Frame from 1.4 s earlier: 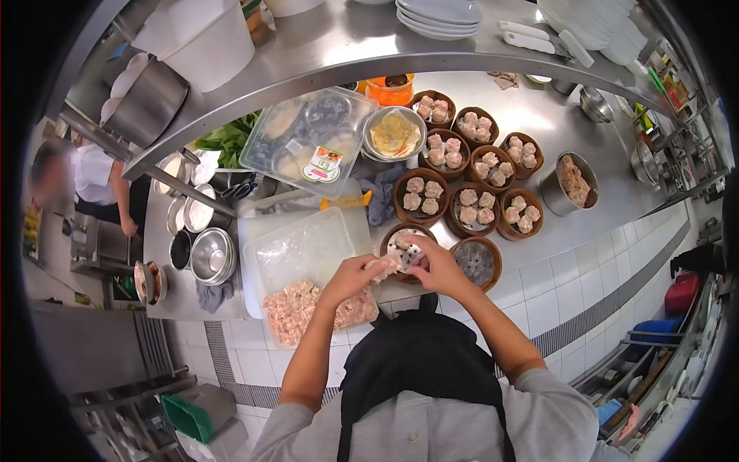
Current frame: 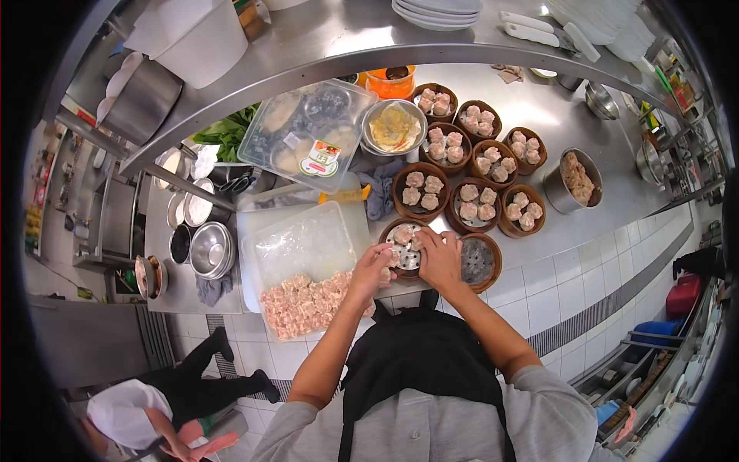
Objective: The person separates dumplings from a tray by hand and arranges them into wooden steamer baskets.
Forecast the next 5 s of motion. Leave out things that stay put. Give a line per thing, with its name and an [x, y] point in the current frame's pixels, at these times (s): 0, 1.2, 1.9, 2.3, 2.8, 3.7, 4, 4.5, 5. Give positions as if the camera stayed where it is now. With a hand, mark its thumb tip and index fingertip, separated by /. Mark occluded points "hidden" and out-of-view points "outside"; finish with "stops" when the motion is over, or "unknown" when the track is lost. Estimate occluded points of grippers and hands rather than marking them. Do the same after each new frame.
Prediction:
raw pork dumpling: [383, 275] [398, 253] stops
raw pork dumpling: [391, 259] [415, 258] stops
raw pork dumpling: hidden hidden hidden [298, 280] [294, 281] [292, 274] [293, 273] [296, 272] [246, 278]
raw pork dumpling: hidden hidden hidden hidden [285, 285] [281, 282] [282, 280] [285, 281] [236, 285]
raw pork dumpling: hidden hidden hidden hidden hidden [275, 289] [277, 289] [278, 288] [229, 290]
left hand: [388, 248]/[390, 244] [399, 263]/[397, 240] [344, 269]/[336, 252] [281, 292]/[274, 282] [285, 294]/[274, 281] [290, 298]/[273, 280] [287, 306]/[276, 287] [282, 299]/[273, 281] [275, 278]/[267, 254]
right hand: [426, 249]/[420, 232] [415, 267]/[418, 246] [369, 283]/[366, 261] [295, 286]/[296, 265] [293, 298]/[294, 276] [291, 288]/[283, 273] [293, 285]/[287, 272] [295, 285]/[287, 271] outside

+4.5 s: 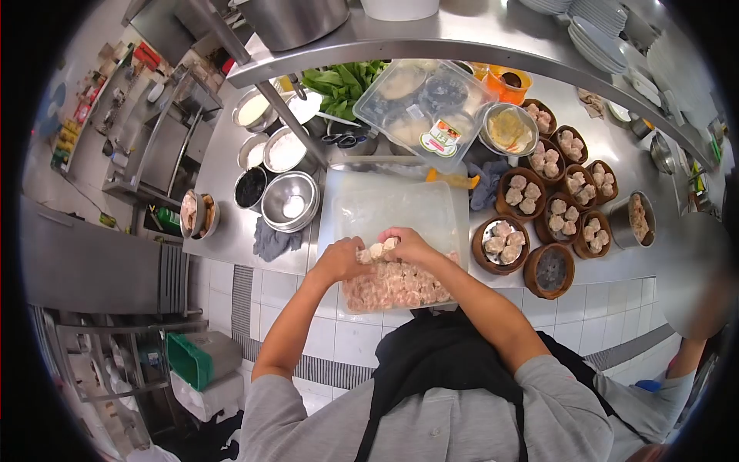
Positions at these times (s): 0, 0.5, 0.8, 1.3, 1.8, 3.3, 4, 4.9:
raw pork dumpling: [390, 243] [396, 227] [398, 211] [422, 252] [518, 262] [551, 257] stops
raw pork dumpling: [376, 249] [383, 232] [386, 215] [410, 261] [516, 269] [565, 268] stops
raw pork dumpling: [365, 255] [370, 239] [375, 222] [400, 265] [513, 272] [548, 282] [562, 290] [557, 278]
raw pork dumpling: hidden [353, 236] [366, 230] [386, 263] hidden [546, 265] stops
left hand: [369, 268]/[361, 247] [379, 243]/[371, 216] [388, 233]/[380, 207] [399, 269]/[410, 252] [455, 256]/[445, 243] [552, 263]/[546, 251] [551, 269]/[544, 253] [548, 278]/[554, 261]
right hand: [385, 256]/[379, 240] outside [387, 227]/[384, 205] [427, 269]/[414, 253] [510, 275]/[524, 257] [561, 276]/[571, 262] [556, 295]/[564, 279] [555, 287]/[559, 279]

